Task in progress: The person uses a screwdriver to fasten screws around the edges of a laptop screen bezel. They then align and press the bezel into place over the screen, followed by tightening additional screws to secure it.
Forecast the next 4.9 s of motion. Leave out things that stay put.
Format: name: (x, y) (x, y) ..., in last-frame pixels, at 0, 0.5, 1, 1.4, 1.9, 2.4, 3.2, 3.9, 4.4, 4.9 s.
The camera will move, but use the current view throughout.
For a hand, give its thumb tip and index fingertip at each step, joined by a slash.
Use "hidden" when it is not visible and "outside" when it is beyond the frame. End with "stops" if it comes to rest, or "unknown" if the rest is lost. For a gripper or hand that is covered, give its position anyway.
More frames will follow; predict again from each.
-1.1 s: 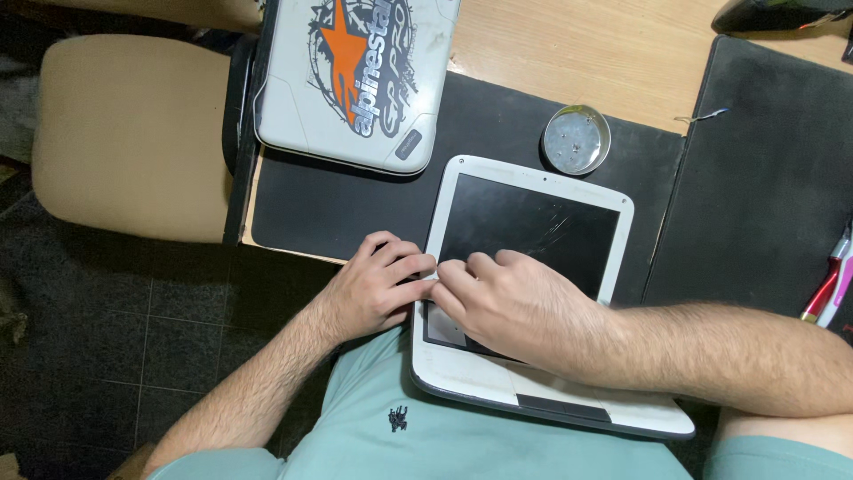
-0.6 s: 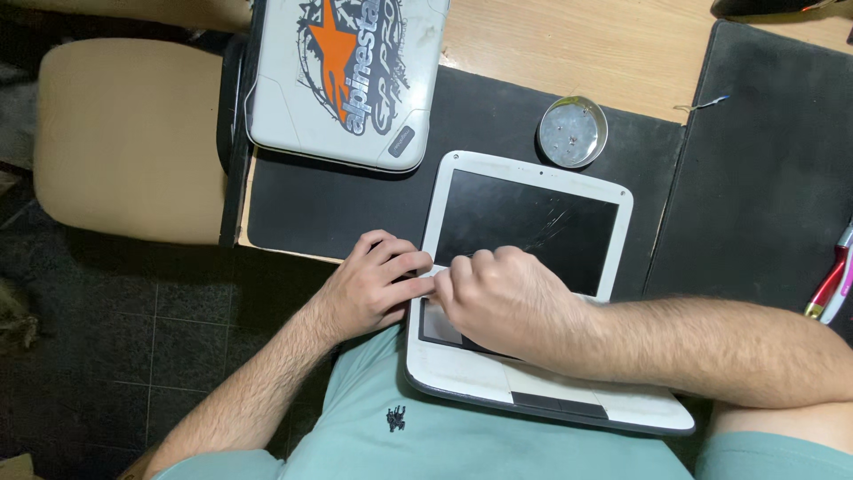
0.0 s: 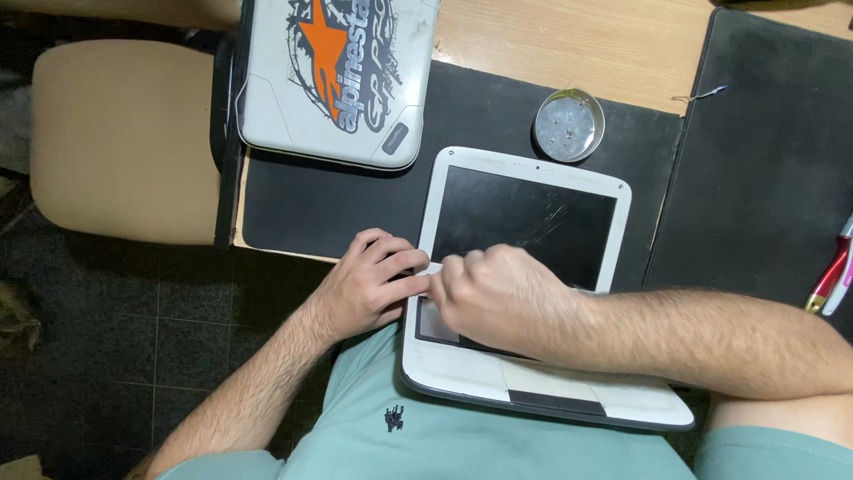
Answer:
right hand: (463, 297)/(463, 281) (471, 298)/(464, 281) (452, 295)/(458, 288) (459, 287)/(469, 269) (468, 278)/(462, 271) (468, 281)/(465, 272) (467, 278)/(458, 270) (455, 297)/(455, 282) (447, 306)/(445, 289) (465, 305)/(461, 283)

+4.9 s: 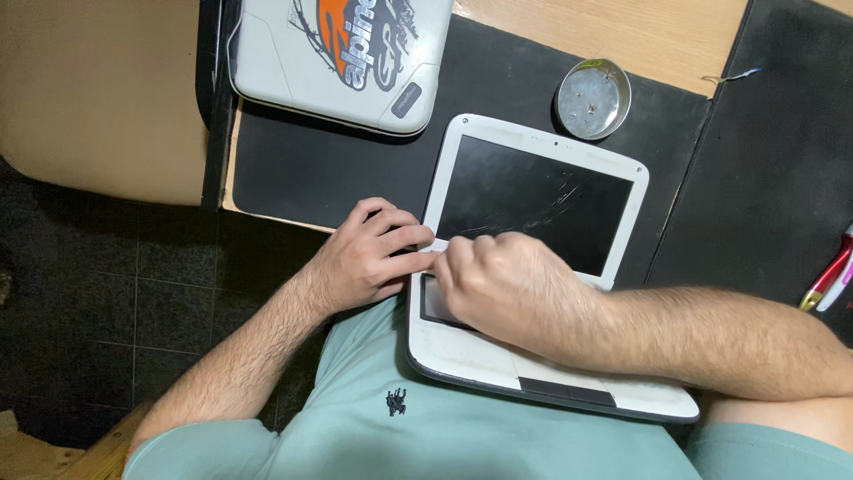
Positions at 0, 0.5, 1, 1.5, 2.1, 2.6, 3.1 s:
left hand: (424, 261)/(430, 261) (417, 260)/(420, 261) (412, 255)/(430, 259) (408, 253)/(431, 256) (407, 250)/(429, 257) (418, 258)/(435, 253) (420, 255)/(436, 243)
right hand: (470, 285)/(467, 262) (462, 284)/(461, 262) (455, 288)/(457, 272) (472, 274)/(469, 264) (479, 265)/(470, 258) (465, 285)/(462, 270) (512, 267)/(513, 277)

